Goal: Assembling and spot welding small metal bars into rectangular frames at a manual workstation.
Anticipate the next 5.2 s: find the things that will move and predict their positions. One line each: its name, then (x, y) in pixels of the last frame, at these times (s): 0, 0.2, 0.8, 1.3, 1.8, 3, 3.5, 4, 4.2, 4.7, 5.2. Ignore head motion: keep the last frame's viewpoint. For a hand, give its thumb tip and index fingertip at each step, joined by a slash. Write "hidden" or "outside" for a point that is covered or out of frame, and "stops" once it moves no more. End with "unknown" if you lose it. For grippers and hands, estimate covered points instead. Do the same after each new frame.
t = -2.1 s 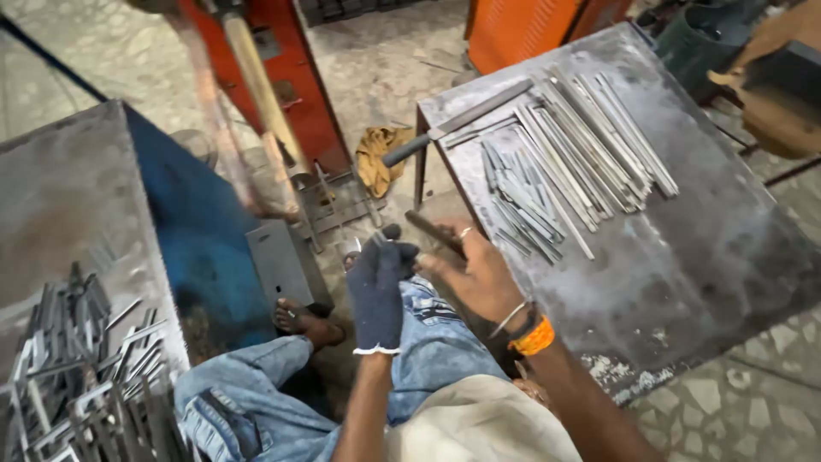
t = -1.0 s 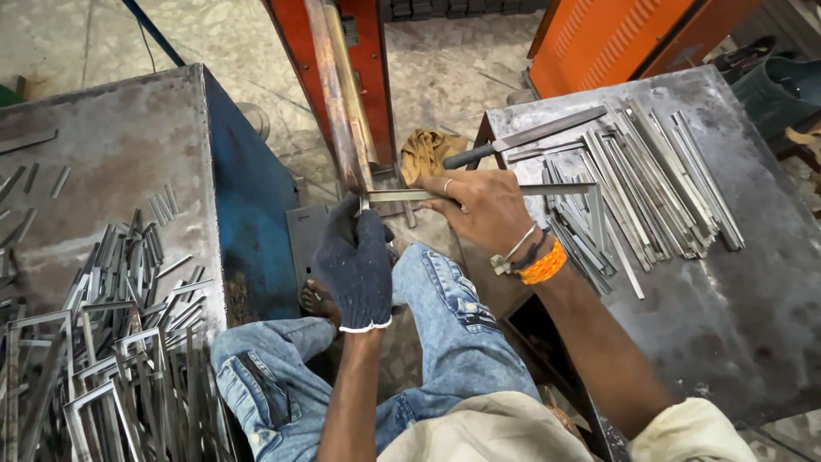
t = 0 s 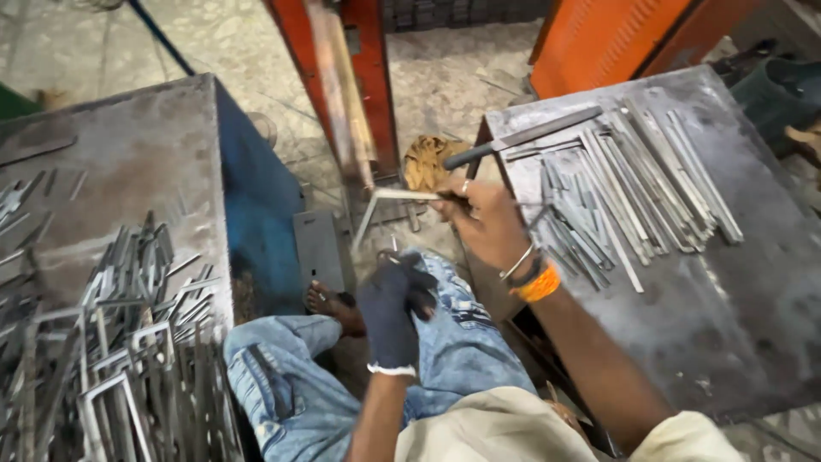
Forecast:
welded metal bar frame: (462, 199) (441, 245) (457, 269) (458, 269) (452, 282) (336, 330) (366, 324) (378, 316) (384, 315) (386, 305) (399, 293)
long metal bar: (613, 240) (613, 240) (613, 240) (613, 240) (624, 205) (491, 305) (443, 316) (436, 307) (434, 307) (433, 301) (441, 286)
left hand: (392, 266)/(407, 257) (443, 273)/(461, 272) (442, 254)/(452, 255) (448, 251)/(455, 252) (444, 260)/(450, 259) (327, 301)/(282, 263) (359, 287)/(329, 244) (354, 286)/(331, 249) (357, 287)/(330, 246) (356, 284)/(324, 243) (373, 280)/(344, 245)
right hand: (434, 203)/(439, 197) (469, 202)/(445, 206) (580, 269)/(579, 267) (593, 235)/(606, 236) (599, 235)/(614, 234) (441, 260)/(440, 222) (403, 260)/(400, 222) (402, 264)/(400, 223) (402, 261)/(400, 222) (400, 257)/(396, 218) (409, 251)/(402, 214)

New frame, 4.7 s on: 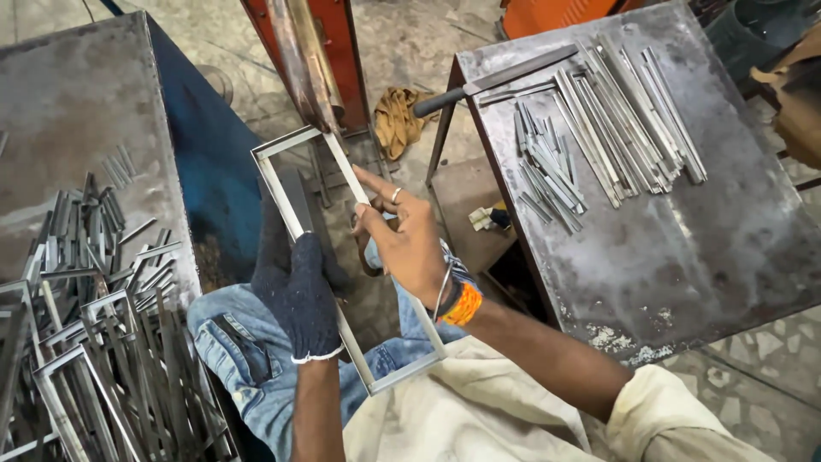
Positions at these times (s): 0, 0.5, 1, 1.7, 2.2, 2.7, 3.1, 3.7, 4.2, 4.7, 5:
welded metal bar frame: (346, 261) (360, 248) (454, 136) (458, 146) (460, 145) (447, 183) (387, 233) (282, 269) (245, 262) (215, 236) (216, 235)
long metal bar: (384, 244) (393, 228) (432, 72) (418, 84) (414, 86) (401, 144) (350, 217) (233, 228) (213, 218) (179, 184) (170, 181)
left hand: (312, 239)/(274, 195) (331, 233)/(297, 198) (361, 212)/(345, 220) (343, 168)/(331, 153) (341, 168)/(326, 150) (297, 222)/(352, 229) (379, 281)/(366, 243) (313, 221)/(327, 206) (198, 203)/(250, 234) (180, 158)/(230, 198) (184, 150)/(230, 192)
right hand: (359, 210)/(355, 168) (368, 202)/(360, 163) (397, 134)/(380, 110) (394, 145)/(377, 127) (397, 143)/(379, 126) (391, 175)/(367, 157) (342, 210)/(325, 194) (388, 220)/(395, 177) (347, 205)/(351, 178) (330, 166)/(333, 146) (330, 163)/(333, 143)

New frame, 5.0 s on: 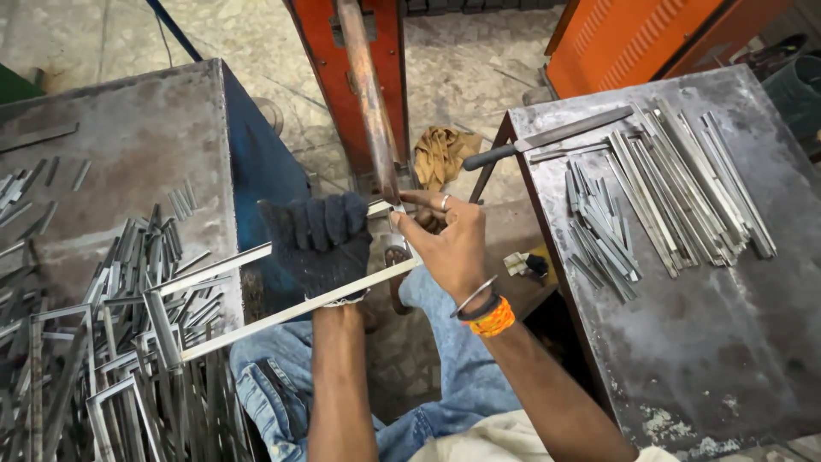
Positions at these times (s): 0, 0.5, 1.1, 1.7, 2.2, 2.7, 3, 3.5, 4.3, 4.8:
welded metal bar frame: (285, 285) (260, 311) (34, 448) hidden hidden hidden hidden hidden hidden hidden
long metal bar: (269, 249) (250, 274) hidden hidden hidden hidden hidden hidden hidden hidden
long metal bar: hidden hidden hidden hidden (638, 214) (507, 262) (487, 268) (455, 298) (433, 305) (440, 298)
left hand: (263, 202)/(301, 243) (252, 220)/(293, 262) (77, 455)/(61, 444) (484, 262)/(477, 254) (510, 262)/(504, 255) (521, 237)/(519, 225) (502, 244)/(500, 230) (496, 259)/(492, 245) (476, 267)/(472, 253) (485, 260)/(480, 246)
right hand: (396, 215)/(400, 195) (387, 236)/(415, 210) (395, 305)/(400, 300) (600, 229)/(604, 229) (634, 219)/(640, 222) (550, 284)/(552, 284) (600, 244)/(603, 244) (591, 214)/(593, 213) (603, 222)/(606, 221) (614, 219)/(616, 218)

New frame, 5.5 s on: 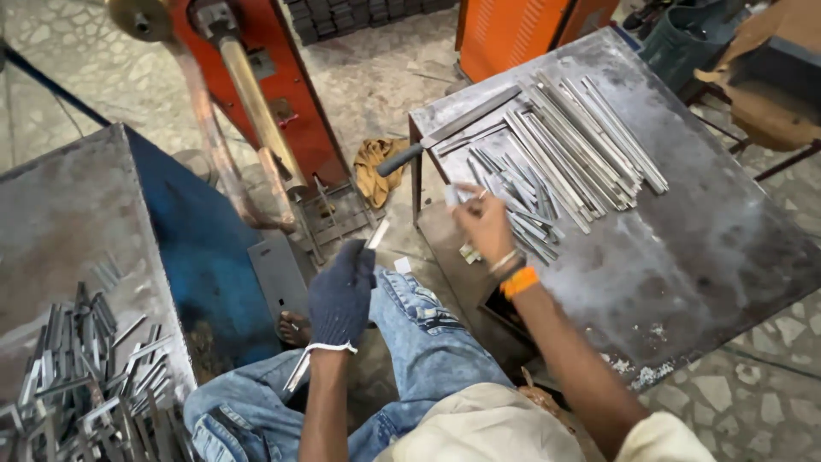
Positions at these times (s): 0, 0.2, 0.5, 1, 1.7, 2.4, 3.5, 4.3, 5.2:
long metal bar: (337, 305) (283, 319) (222, 330) (188, 312) (188, 310) (411, 244) (514, 217) (491, 200) (387, 197)
short metal bar: (453, 196) (385, 243) (332, 258) (308, 242) (314, 250) hidden (564, 265) hidden (495, 199)
short metal bar: hidden hidden hidden hidden hidden hidden hidden (486, 197) (275, 239)
left hand: (371, 255)/(367, 247) (324, 270)/(322, 260) (287, 280)/(286, 263) (267, 254)/(259, 243) (272, 251)/(266, 241) (384, 264)/(380, 260) (429, 259)/(425, 249) (420, 248)/(414, 235) (277, 248)/(261, 226)
right hand: (451, 210)/(454, 187) (391, 259)/(385, 224) (337, 277)/(323, 238) (313, 259)/(298, 219) (313, 256)/(300, 219) (393, 274)/(368, 227) (502, 218)/(511, 208) (483, 203)/(498, 194) (370, 204)/(366, 193)

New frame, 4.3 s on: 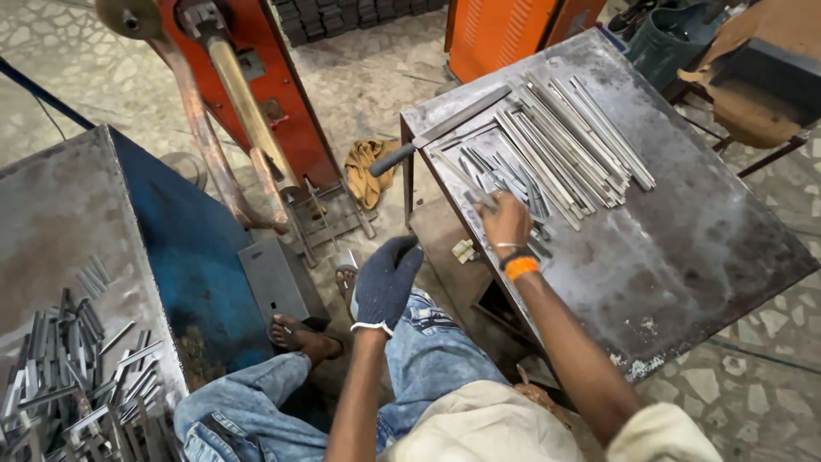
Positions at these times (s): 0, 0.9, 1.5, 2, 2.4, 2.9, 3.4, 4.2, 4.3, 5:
long metal bar: (485, 203) (384, 202) (383, 193) (391, 203) (391, 191) (393, 189) (386, 192) stops
short metal bar: hidden (493, 203) (498, 202) (502, 202) (499, 177) (496, 177) (496, 182) (500, 186) stops
short metal bar: (480, 199) (271, 245) (277, 246) (283, 249) (285, 247) (283, 249) (281, 249) stops
left hand: (417, 252)/(410, 239) (273, 255)/(256, 233) (276, 246)/(270, 235) (290, 254)/(273, 238) (292, 252)/(275, 237) (293, 251)/(272, 235) (289, 252)/(270, 235) stops
right hand: (477, 206)/(492, 196) (367, 209)/(362, 198) (363, 208)/(364, 188) (314, 237)/(299, 209) (310, 230)/(297, 213) (308, 236)/(301, 224) (303, 237)/(295, 221) stops

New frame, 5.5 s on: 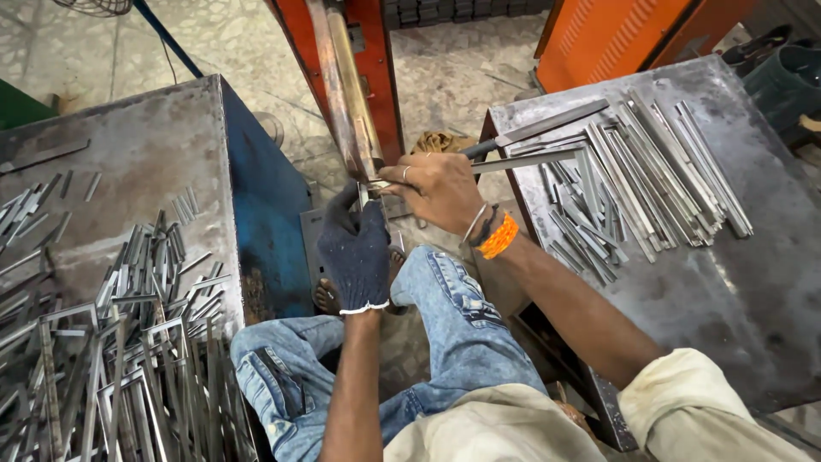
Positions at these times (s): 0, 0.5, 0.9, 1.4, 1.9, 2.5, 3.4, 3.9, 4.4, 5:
long metal bar: (475, 168) (477, 166) (476, 167) (482, 190) (421, 251) (419, 261) (435, 249) (438, 249) (443, 249) (456, 221)
short metal bar: (364, 196) (369, 199) (366, 204) (402, 205) hidden hidden hidden hidden hidden hidden
left hand: (372, 205)/(354, 188) (373, 205)/(361, 188) (373, 208)/(360, 189) (410, 255)/(420, 248) (425, 250)/(435, 239) (447, 266)/(445, 257) (442, 245)/(452, 252) (448, 245)/(455, 255) (453, 245)/(460, 256) (465, 221)/(459, 202)
right hand: (390, 193)/(384, 174) (393, 191)/(387, 176) (392, 193)/(379, 181) (420, 193)/(422, 177) (474, 227)/(453, 237) (462, 274)/(457, 252) outside (584, 239)/(589, 229) (752, 107)/(761, 49) (589, 195)/(595, 194)

